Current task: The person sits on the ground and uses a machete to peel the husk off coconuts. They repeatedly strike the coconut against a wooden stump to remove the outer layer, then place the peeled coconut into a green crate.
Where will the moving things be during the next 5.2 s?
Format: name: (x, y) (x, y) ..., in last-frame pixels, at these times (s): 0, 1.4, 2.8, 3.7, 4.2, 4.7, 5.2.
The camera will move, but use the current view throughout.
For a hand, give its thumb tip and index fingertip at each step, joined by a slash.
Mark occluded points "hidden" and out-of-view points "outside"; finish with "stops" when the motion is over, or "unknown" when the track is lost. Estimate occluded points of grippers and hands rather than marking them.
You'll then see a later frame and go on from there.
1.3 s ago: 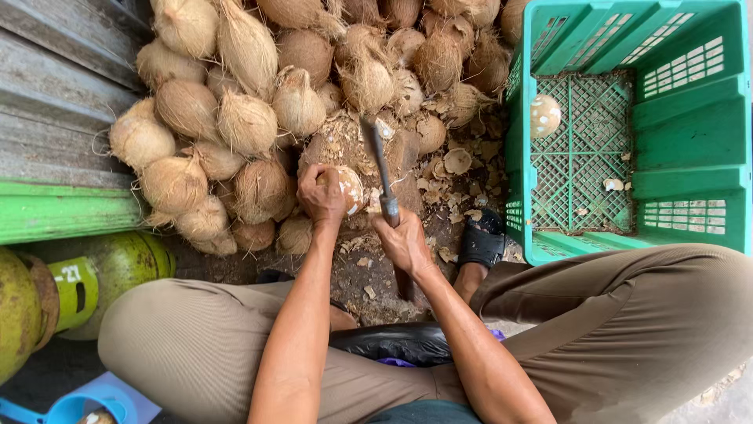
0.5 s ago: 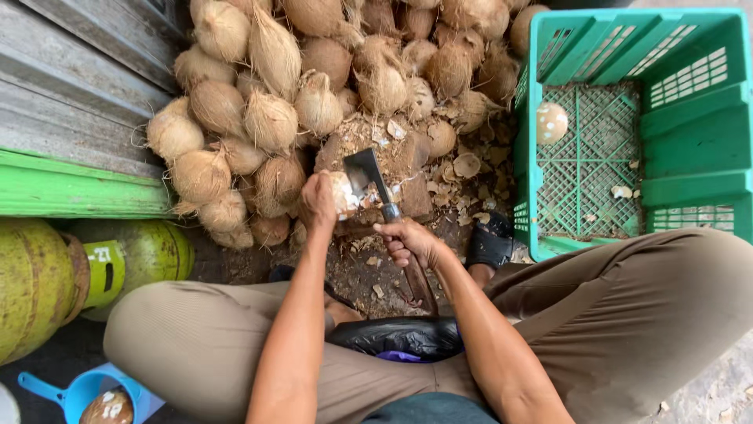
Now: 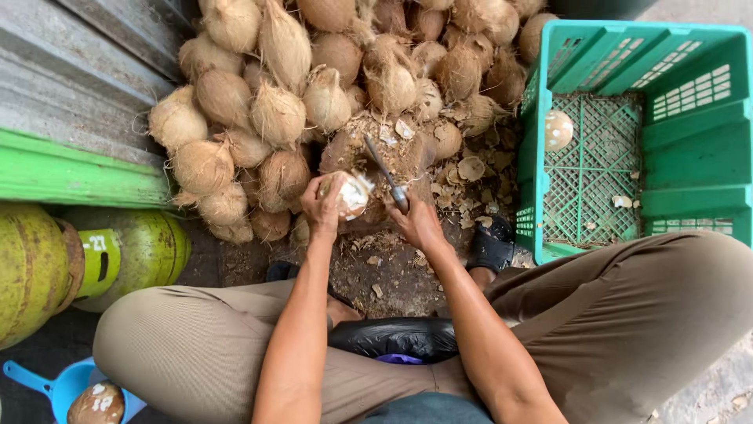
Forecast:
machete with a wooden handle: (397, 193) (360, 200) (386, 202) (454, 177) (456, 185) (444, 169) (429, 191)
partly shelled coconut with white patches: (345, 196) (42, 414) (10, 375) outside (122, 90) (365, 161) (369, 178)
left hand: (338, 174)/(335, 174) (69, 389)/(15, 409) (49, 377)/(2, 376) (55, 338)/(25, 357) (183, 95)/(93, 54) (379, 157)/(350, 146) (388, 197)/(359, 150)
right hand: (390, 207)/(397, 204) (344, 211)/(345, 199) (392, 219)/(400, 205) (436, 189)/(440, 199) (440, 202)/(447, 207) (429, 188)/(439, 193) (418, 202)/(425, 207)

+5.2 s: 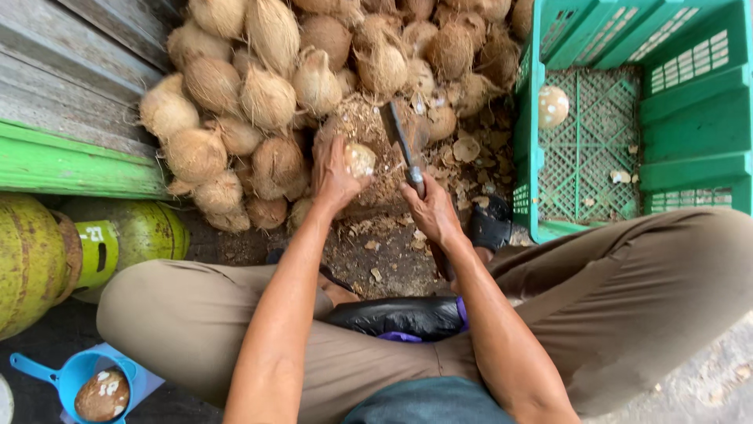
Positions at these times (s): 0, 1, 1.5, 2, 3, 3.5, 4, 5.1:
machete with a wooden handle: (414, 174) (398, 186) (403, 181) (404, 186) (402, 172) (395, 193) (407, 182) (393, 181)
left hand: (375, 183)/(343, 135) (344, 137)/(350, 147) (355, 141)/(354, 148) (355, 146)/(352, 147) (351, 143)/(347, 150) (341, 139)/(344, 153) (348, 134)/(345, 150) (349, 136)/(343, 148)
right hand: (403, 186)/(411, 191) (388, 191)/(398, 194) (391, 189)/(398, 201) (392, 189)/(400, 204) (387, 188)/(388, 204) (384, 197)/(395, 209) (393, 191)/(402, 207) (378, 194)/(391, 211)

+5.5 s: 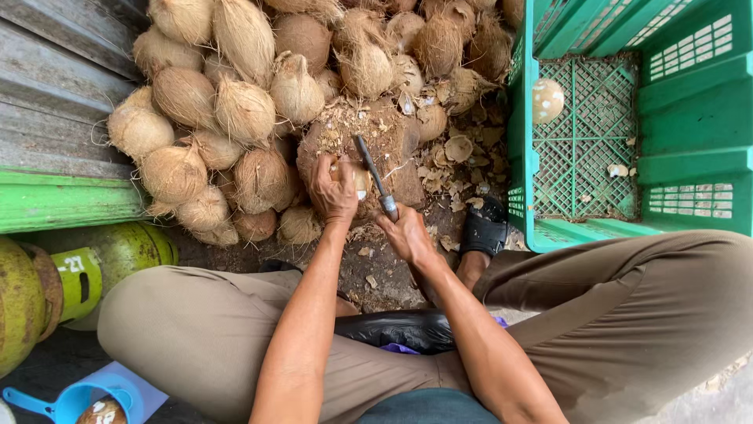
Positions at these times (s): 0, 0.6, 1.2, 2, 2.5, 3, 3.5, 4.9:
machete with a wooden handle: (387, 203) (387, 208) (385, 217) (392, 208) (409, 200) (392, 211) (392, 209) (400, 222)
left hand: (342, 160)/(338, 168) (343, 174)/(337, 179) (340, 165)/(322, 166) (332, 165)/(313, 167) (333, 166)/(317, 163) (329, 162)/(322, 158) (337, 158)/(325, 156) (339, 163)/(332, 151)
right hand: (375, 214)/(378, 226) (378, 219)/(384, 232) (375, 221)/(388, 234) (380, 217)/(389, 233) (406, 214)/(406, 212) (380, 219)/(389, 228) (376, 218)/(385, 233) (382, 230)/(402, 245)

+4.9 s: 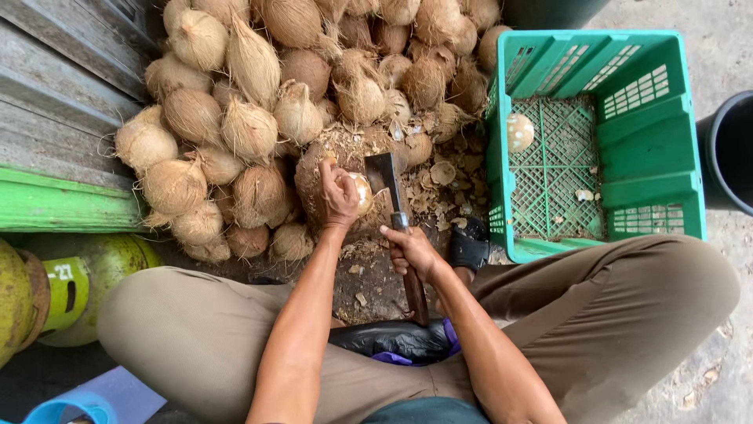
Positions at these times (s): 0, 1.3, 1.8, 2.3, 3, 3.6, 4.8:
machete with a wooden handle: (399, 219) (386, 209) (384, 211) (392, 203) (391, 222) (402, 204) (390, 210)
left hand: (340, 167)/(333, 156) (333, 164)/(339, 169) (338, 159)/(340, 161) (343, 159)/(337, 159) (327, 164)/(331, 169) (357, 195)/(318, 170) (337, 158)/(344, 161)
right hand: (381, 227)/(400, 241) (373, 214)/(384, 230) (372, 216)/(386, 233) (379, 222)/(379, 231) (374, 223)/(386, 237) (399, 213)/(407, 220) (381, 212)/(388, 221)

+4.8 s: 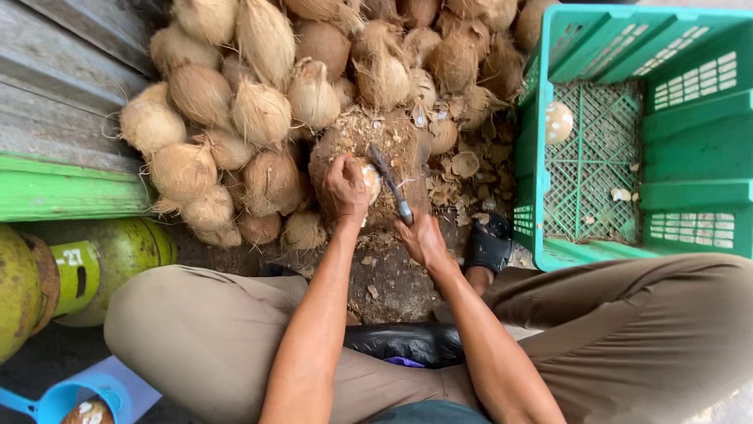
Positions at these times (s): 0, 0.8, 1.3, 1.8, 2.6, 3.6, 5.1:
machete with a wooden handle: (402, 207) (399, 203) (394, 206) (404, 197) (410, 199) (412, 225) (417, 221)
partly shelled coconut with white patches: (359, 183) (362, 175) (357, 177) (364, 170) (356, 177) (363, 176) (352, 156)
left hand: (348, 149)/(355, 151) (352, 154)/(357, 164) (351, 148)/(357, 158) (352, 148)/(358, 163) (352, 149)/(357, 159) (364, 158)/(362, 154) (375, 168)/(339, 132)
right hand: (392, 210)/(400, 219) (390, 204)/(400, 220) (388, 207)/(392, 223) (389, 206)/(395, 220) (402, 216)/(402, 218) (395, 236)/(410, 249) (403, 242)/(421, 250)

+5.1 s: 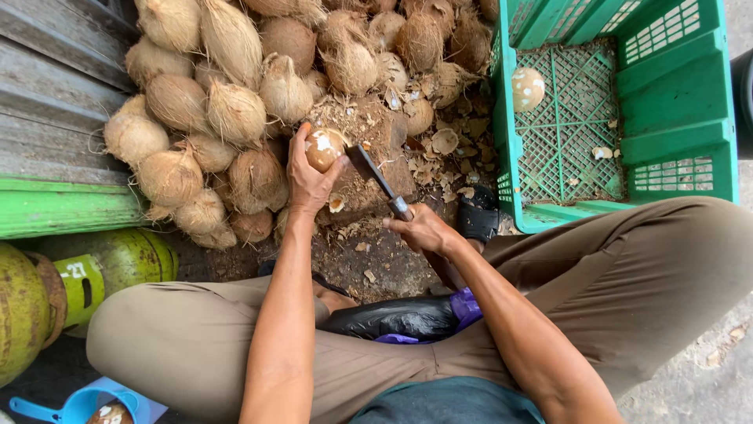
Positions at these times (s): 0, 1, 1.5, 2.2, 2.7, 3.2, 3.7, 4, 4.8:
machete with a wooden handle: (398, 206) (375, 201) (378, 205) (394, 206) (395, 210) (395, 201) (392, 207) (396, 228) (398, 228)
partly shelled coconut with white patches: (325, 150) (343, 169) (338, 175) (342, 171) (340, 167) (340, 164) (336, 166) (344, 168) (347, 165)
left hand: (348, 159)/(309, 127) (329, 150)/(331, 157) (335, 150)/(332, 158) (325, 147)/(330, 157) (326, 144)/(332, 155) (332, 141)/(335, 153) (325, 148)/(328, 153) (326, 156)/(326, 161) (327, 156)/(327, 163)
right hand: (387, 228)/(405, 235) (373, 212)/(383, 222) (374, 208)/(374, 216) (378, 215)/(398, 231) (387, 214)/(402, 227) (377, 209)/(395, 227) (378, 220)/(399, 238) (375, 236)/(397, 258) (380, 236)/(398, 256)

